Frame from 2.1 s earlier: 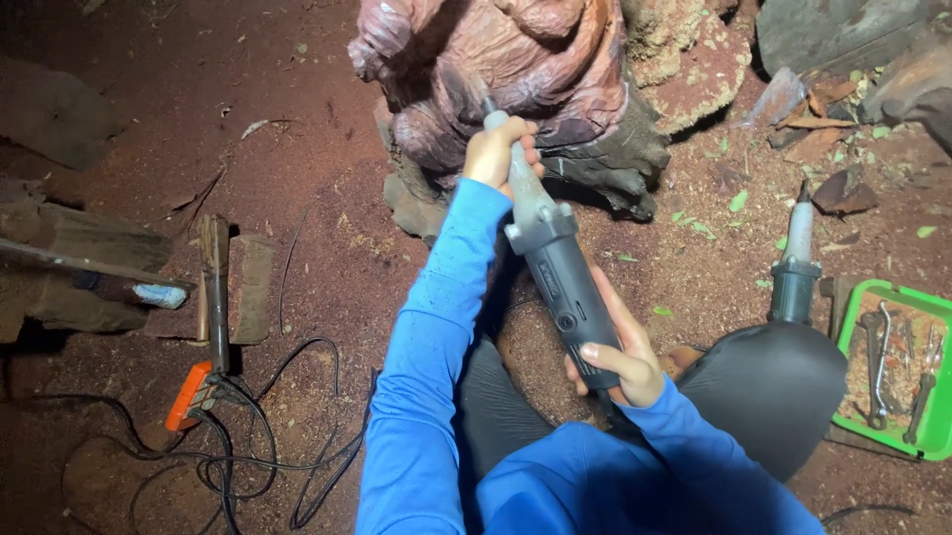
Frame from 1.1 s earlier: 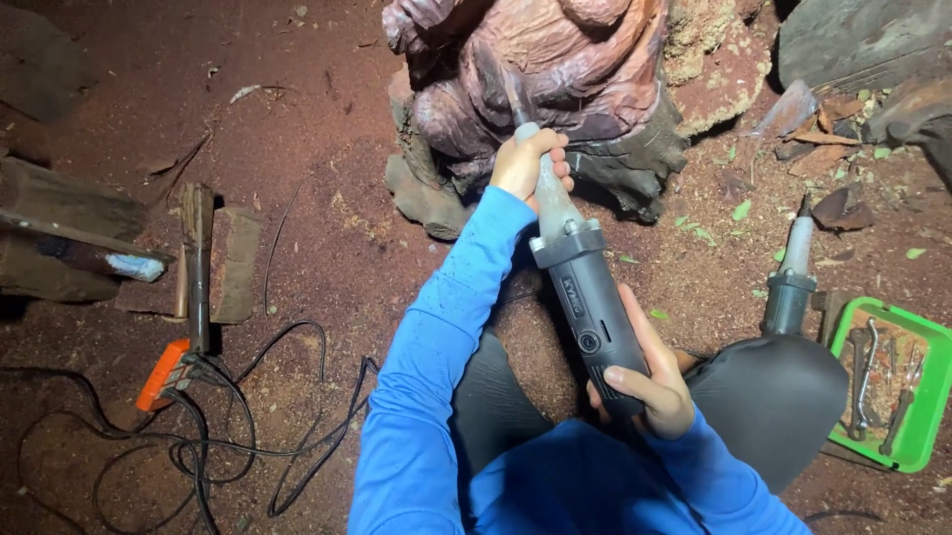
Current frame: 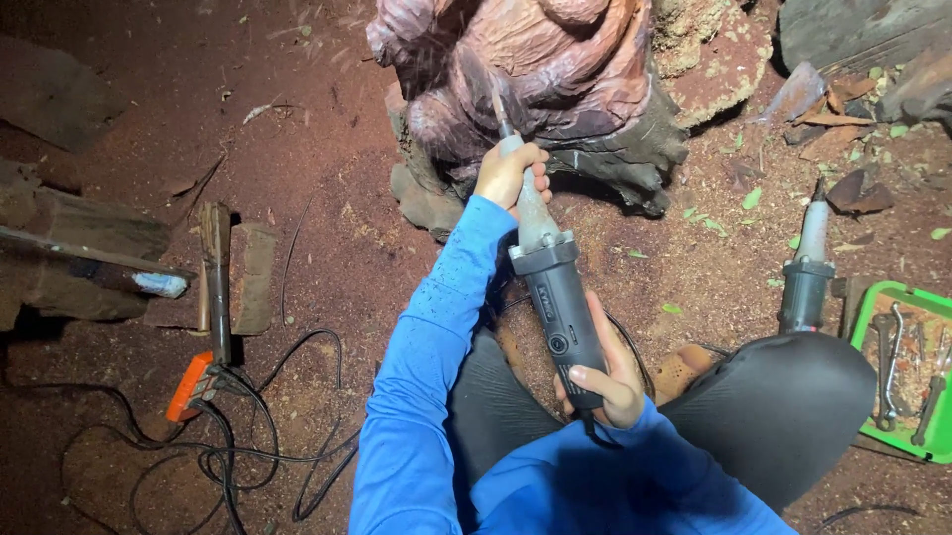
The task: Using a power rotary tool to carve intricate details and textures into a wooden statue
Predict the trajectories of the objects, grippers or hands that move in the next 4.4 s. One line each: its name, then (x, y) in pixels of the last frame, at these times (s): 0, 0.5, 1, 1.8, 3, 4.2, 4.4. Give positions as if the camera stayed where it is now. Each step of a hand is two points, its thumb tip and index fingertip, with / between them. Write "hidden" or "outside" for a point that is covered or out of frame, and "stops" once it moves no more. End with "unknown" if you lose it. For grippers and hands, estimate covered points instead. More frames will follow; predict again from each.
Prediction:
gray and black corded rotary grinder: (549, 270) (566, 258) (558, 265) (536, 262) (531, 259) (519, 256) (519, 255)
left hand: (548, 158)/(543, 152) (549, 139)/(544, 141) (552, 149)/(543, 144) (541, 162)/(520, 140) (537, 164)/(519, 138) (527, 167)/(514, 138) (528, 167)/(515, 139)
right hand: (573, 372)/(591, 293) (606, 363)/(618, 276) (583, 382)/(604, 297) (534, 352)/(541, 319) (532, 349)/(539, 320) (513, 337)/(523, 309) (514, 335)/(522, 307)

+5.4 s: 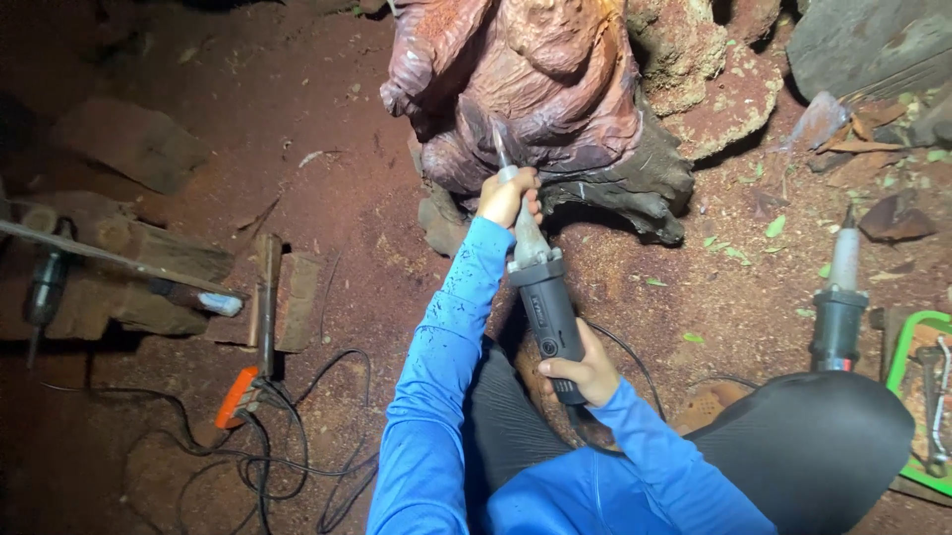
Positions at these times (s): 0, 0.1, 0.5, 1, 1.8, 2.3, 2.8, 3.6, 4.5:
gray and black corded rotary grinder: (538, 278) (545, 274) (569, 260) (615, 219) (688, 203) (669, 141) (650, 129) (651, 136) (678, 163)
left hand: (539, 182)/(536, 171) (541, 176)/(538, 165) (543, 157)/(541, 143) (551, 129)/(539, 138) (594, 104)/(595, 103) (540, 76)/(536, 97) (537, 72)/(539, 91) (548, 81)/(540, 105) (571, 92)/(569, 88)
right hand: (537, 368)/(548, 338) (545, 368)/(556, 334) (587, 357)/(598, 270) (686, 306)/(681, 225) (810, 291)/(783, 204) (789, 186)/(776, 123) (748, 161)/(742, 100) (760, 169)/(752, 107) (795, 218)/(789, 159)

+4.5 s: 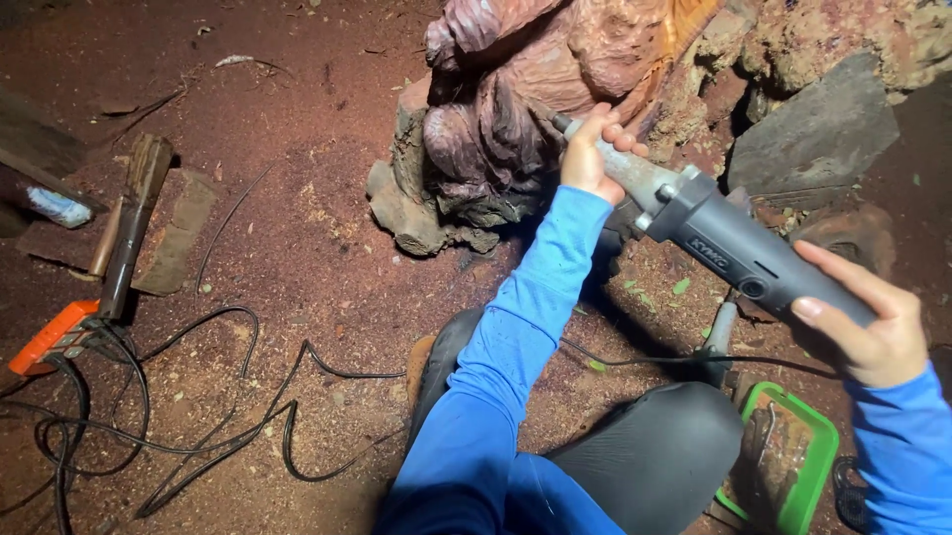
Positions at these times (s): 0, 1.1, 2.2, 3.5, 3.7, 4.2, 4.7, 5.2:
gray and black corded rotary grinder: (699, 220) (681, 229) (641, 261) (685, 217) (691, 220) (736, 280) (635, 310) (503, 277)
left hand: (616, 113)/(605, 107) (603, 126)/(600, 122) (598, 160)/(594, 160) (615, 130)/(615, 134) (623, 134)/(637, 119) (751, 180)/(738, 200) (657, 199)/(648, 211) (528, 204)/(520, 172)
right hand: (797, 303)/(802, 250) (771, 303)/(773, 253) (717, 348)/(721, 304) (766, 271)/(755, 236) (778, 280)/(770, 244) (779, 363)/(775, 302) (641, 416)/(646, 336) (493, 327)/(498, 314)

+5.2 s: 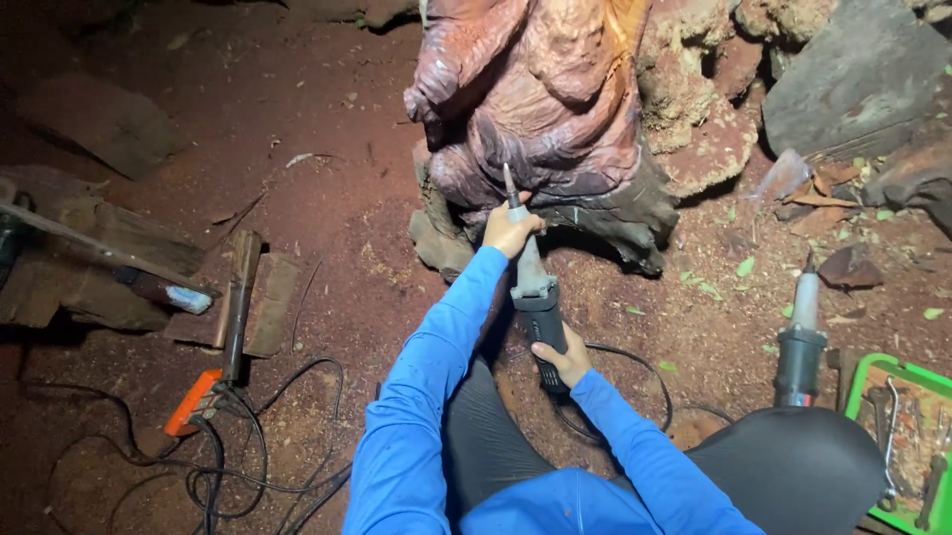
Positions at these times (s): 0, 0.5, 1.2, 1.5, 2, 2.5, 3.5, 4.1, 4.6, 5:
gray and black corded rotary grinder: (535, 296) (536, 284) (531, 257) (530, 256) (529, 258) (525, 259) (527, 258) (529, 256) (549, 296) (557, 295)
left hand: (545, 224)/(533, 197) (542, 213)/(534, 192) (531, 190)/(524, 182) (527, 187)/(525, 186) (529, 188)/(524, 186) (531, 197)/(524, 187) (530, 192)/(526, 188) (526, 187)/(521, 187) (568, 221)/(568, 203) (573, 220)/(578, 213)
right hand: (532, 344)/(537, 331) (531, 331)/(538, 313) (531, 307)/(541, 285) (529, 306)/(538, 286) (527, 306)/(537, 289) (522, 308)/(532, 287) (523, 308)/(532, 293) (528, 305)/(536, 292) (549, 349)/(532, 342) (592, 460)/(585, 465)

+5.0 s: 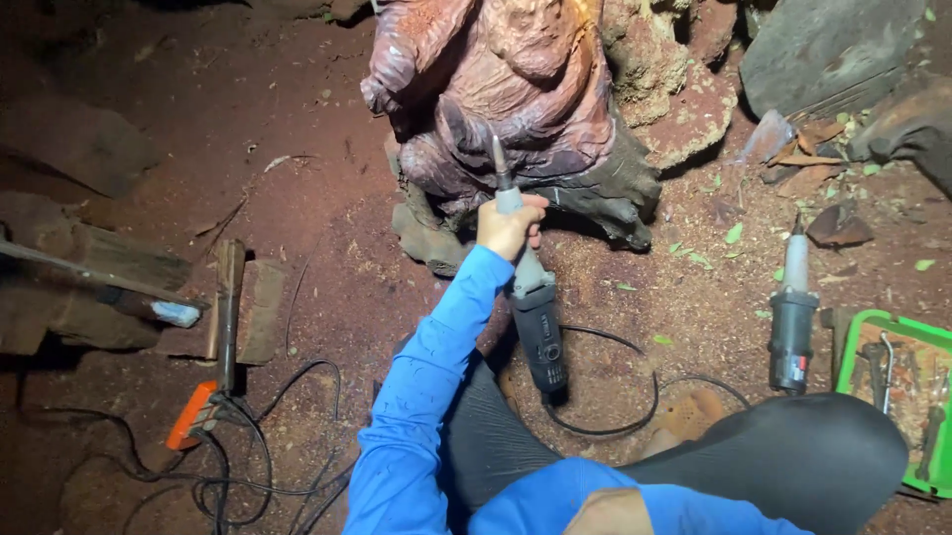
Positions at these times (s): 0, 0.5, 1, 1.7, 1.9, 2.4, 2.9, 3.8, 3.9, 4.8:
gray and black corded rotary grinder: (531, 293) (578, 277) (591, 286) (664, 227) (697, 174) (666, 156) (664, 154) (650, 154) (653, 153) (678, 167)
left hand: (541, 215)/(546, 207) (573, 184)/(576, 178) (593, 194)/(596, 188) (590, 134)/(599, 122) (556, 106)/(582, 101) (557, 108)/(550, 124) (560, 109)/(550, 123) (547, 103)/(544, 122) (549, 104)/(546, 124) (575, 113)/(577, 129)
right hand: (571, 463)/(566, 468) (592, 520)/(574, 487) unknown

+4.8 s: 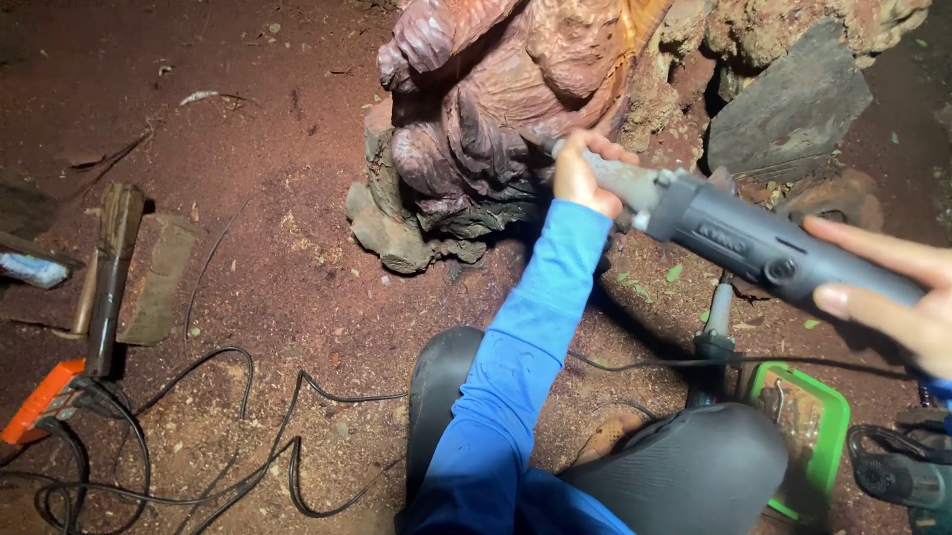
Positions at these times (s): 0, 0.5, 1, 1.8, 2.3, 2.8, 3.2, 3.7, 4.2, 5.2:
gray and black corded rotary grinder: (705, 218) (644, 274) (640, 265) (692, 339) (603, 331) (462, 305) (463, 299) (464, 295) (462, 292) (491, 287)
left hand: (600, 133)/(599, 151) (601, 167)/(584, 166) (584, 164)/(580, 164) (662, 207)/(663, 195) (596, 210)/(594, 200) (484, 212)/(478, 182) (484, 206)/(482, 175) (485, 205)/(485, 174) (482, 202)/(484, 173) (501, 198)/(503, 203)
right hand: (820, 297)/(812, 223) (713, 362)/(723, 311) (713, 349)/(723, 300) (768, 459)/(759, 380) (630, 427)/(617, 371) (463, 364)/(452, 371) (463, 351)/(451, 362) (461, 349)/(451, 354) (459, 345)/(452, 351) (484, 341)/(487, 338)

